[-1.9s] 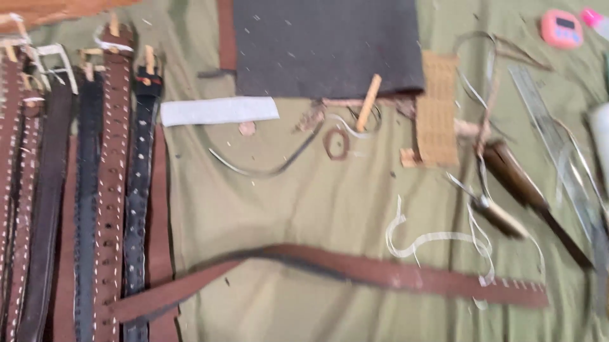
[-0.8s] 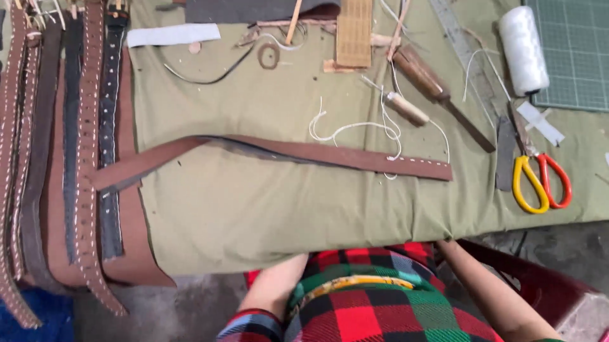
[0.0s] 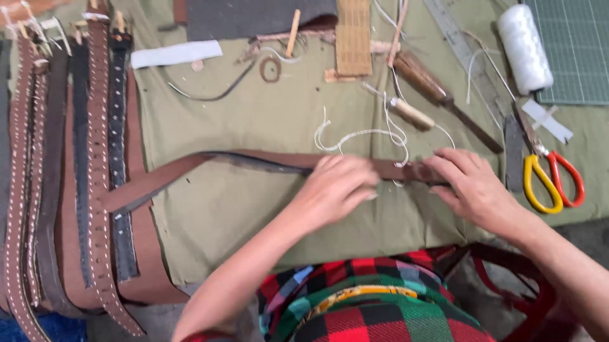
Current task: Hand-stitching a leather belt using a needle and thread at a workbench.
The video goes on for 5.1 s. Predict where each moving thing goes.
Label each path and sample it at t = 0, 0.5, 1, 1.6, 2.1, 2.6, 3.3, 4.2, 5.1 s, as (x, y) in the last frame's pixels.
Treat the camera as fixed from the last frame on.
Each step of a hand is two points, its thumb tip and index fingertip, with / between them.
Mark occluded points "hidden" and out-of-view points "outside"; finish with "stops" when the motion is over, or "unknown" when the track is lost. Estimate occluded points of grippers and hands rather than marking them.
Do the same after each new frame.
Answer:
brown leather strap with partial white stitching: (276, 161) (273, 160) (233, 131) (233, 131) (234, 131) (236, 132) (237, 130) (234, 136) (230, 136)
white stitching thread: (362, 133) (373, 126) (333, 144) (319, 124) (316, 131) (319, 125) (320, 128) (328, 127) (323, 137)
left hand: (370, 196)/(369, 189) (367, 156)/(375, 139) (309, 102)/(314, 100) (310, 88)/(314, 88) (316, 88)/(317, 88) (313, 80)/(312, 84) (320, 82)/(318, 86) (308, 66)/(308, 70) (321, 74)/(320, 75)
right hand: (436, 194)/(428, 163) (422, 157)/(413, 145) (363, 78)/(360, 79) (343, 104)/(340, 96) (319, 107)/(326, 96) (329, 108)/(335, 95) (328, 106)/(333, 95) (341, 93)/(342, 85) (335, 98)/(333, 107)

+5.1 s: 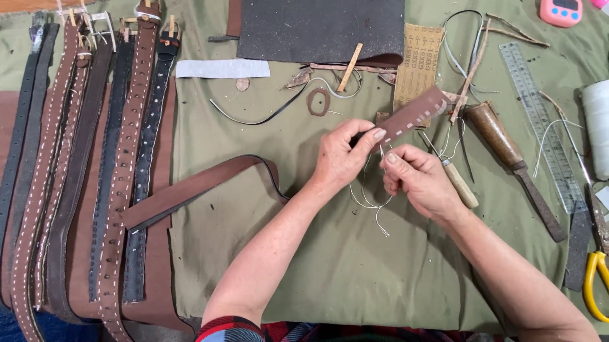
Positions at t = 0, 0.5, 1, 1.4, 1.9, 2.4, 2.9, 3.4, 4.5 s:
brown leather strap with partial white stitching: (261, 161) (260, 163) (259, 164) (253, 162) (263, 169) (278, 175) (311, 154) (311, 153) (292, 167)
stitching awl with light wooden handle: (459, 183) (459, 183) (459, 183) (459, 183) (459, 183) (459, 183) (459, 183) (459, 183) (451, 166)
white stitching thread: (367, 195) (366, 195) (371, 175) (370, 210) (414, 236) (416, 239) (424, 238) (420, 241) (423, 232)
left hand: (380, 128)/(378, 129) (377, 128)/(377, 129) (364, 118)/(363, 118) (329, 99)/(330, 107) (388, 144)/(391, 145) (383, 174)/(382, 167) (226, 184)/(226, 193) (303, 134)/(295, 114) (386, 145)/(385, 154)
right hand: (389, 156)/(384, 164) (370, 179)/(366, 177) (367, 206)/(358, 208) outside (572, 111)/(575, 77) (495, 102)/(498, 97) (550, 90)/(553, 91) (461, 120)/(465, 118) (446, 174)/(454, 159)

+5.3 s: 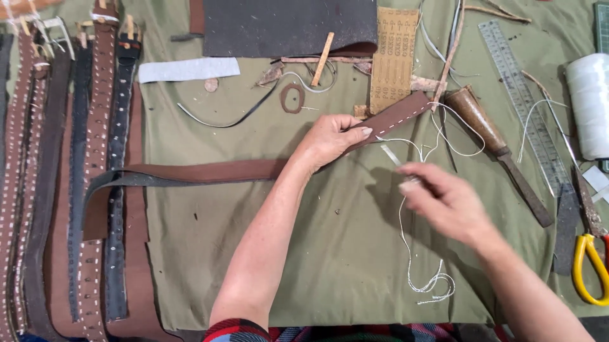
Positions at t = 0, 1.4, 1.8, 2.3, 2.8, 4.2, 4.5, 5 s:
brown leather strap with partial white stitching: (266, 170) (263, 175) (266, 174) (267, 174) (266, 175) (280, 192) stops
stitching awl with light wooden handle: (409, 176) (394, 160) (391, 160) (393, 160) (394, 160) (421, 178) stops
white stitching thread: (404, 233) (402, 234) (404, 236) (405, 236) (405, 236) (410, 248) stops
left hand: (369, 132)/(369, 136) (362, 116)/(363, 106) (367, 119)/(368, 111) (368, 119)/(370, 110) (371, 119)/(372, 109) (410, 143)/(415, 134) (418, 154)/(423, 139) (418, 164)/(424, 139)
right hand: (410, 187)/(402, 171) (387, 159)/(384, 155) (386, 160)/(383, 154) (388, 161)/(385, 156) (388, 160)/(385, 157) (458, 140)/(407, 156) (442, 131)/(414, 161) (441, 130)/(433, 169)

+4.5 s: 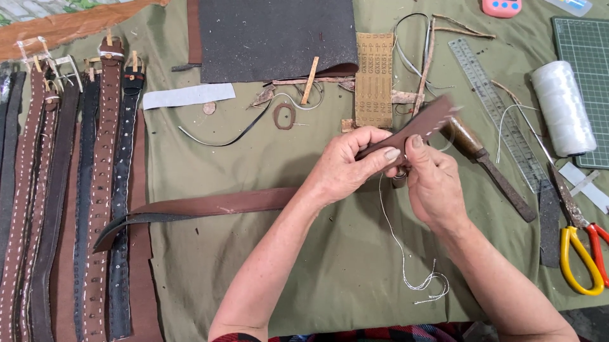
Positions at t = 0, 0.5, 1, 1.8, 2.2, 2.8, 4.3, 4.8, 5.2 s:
brown leather strap with partial white stitching: (276, 199) (278, 200) (280, 200) (288, 196) (290, 200) (276, 207) (303, 204) (266, 222) (258, 234)
stitching awl with light wooden handle: (400, 175) (401, 178) hidden hidden hidden (392, 167) hidden (362, 186) (355, 197)
white stitching thread: (397, 242) (397, 242) (394, 240) (397, 230) (402, 240) (410, 252) (409, 230) (411, 245) (406, 248)
left hand: (396, 156)/(399, 143) (397, 166)/(401, 144) (399, 170)/(405, 152) (401, 168)/(407, 157) (405, 172)/(410, 161) (376, 150)/(379, 137) (411, 176)/(410, 167) (368, 161)/(368, 162) (355, 170)/(354, 173)
right hand: (416, 135)/(395, 164) (415, 135)/(412, 170) (412, 139)/(393, 163) (411, 143)/(399, 172) (415, 142)/(399, 175) (383, 171)/(386, 146) (416, 133)/(393, 149) (384, 183)/(376, 162) (389, 187)/(391, 179)

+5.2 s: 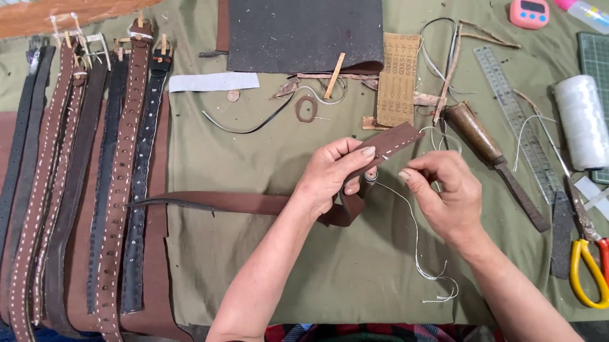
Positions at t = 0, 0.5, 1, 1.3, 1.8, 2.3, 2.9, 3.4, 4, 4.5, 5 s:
white stitching thread: (416, 228) (410, 229) (409, 226) (405, 228) (399, 228) (407, 229) (407, 230) (409, 229) (407, 229) (408, 229) (420, 211)
left hand: (374, 150)/(372, 153) (373, 147)/(370, 150) (374, 148)/(372, 156) (379, 153)/(379, 157) (378, 151)/(375, 158) (383, 157)/(388, 158) (376, 153)/(381, 144) (377, 153)/(381, 144) (380, 156)/(385, 147) (379, 155)/(385, 149) (380, 173)/(400, 171)
right hand: (404, 170)/(407, 162) (393, 157)/(390, 155) (402, 165)/(399, 167) (395, 150)/(399, 160) (382, 164)/(378, 158) (409, 158)/(407, 153) (404, 172)/(404, 172) (396, 177)/(401, 165) (399, 174)/(401, 164) (407, 172)/(408, 166) (421, 130)/(417, 125)

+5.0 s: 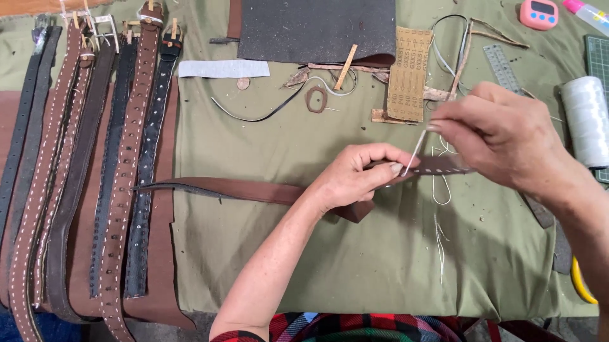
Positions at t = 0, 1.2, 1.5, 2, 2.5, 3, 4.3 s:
brown leather strap with partial white stitching: (289, 195) (289, 190) (294, 194) (302, 197) (311, 196) (314, 194) (300, 198)
stitching awl with light wooden handle: hidden (391, 188) (399, 200) (408, 213) (416, 225) (421, 233) (416, 220)
white stitching thread: (435, 204) (401, 95) (401, 103) (402, 106) (407, 110) (410, 111) (402, 117)
left hand: (395, 166)/(415, 165) (382, 130)/(393, 138) (394, 137)/(405, 142) (405, 149)/(414, 152) (418, 162)/(430, 167) (420, 163)/(431, 169) (401, 160)/(393, 180)
right hand: (439, 124)/(435, 119) (380, 202)/(385, 185) (388, 200)/(383, 219) (398, 221)/(394, 239) (402, 234)/(405, 246) (412, 243)/(416, 256) (410, 222)/(408, 232)

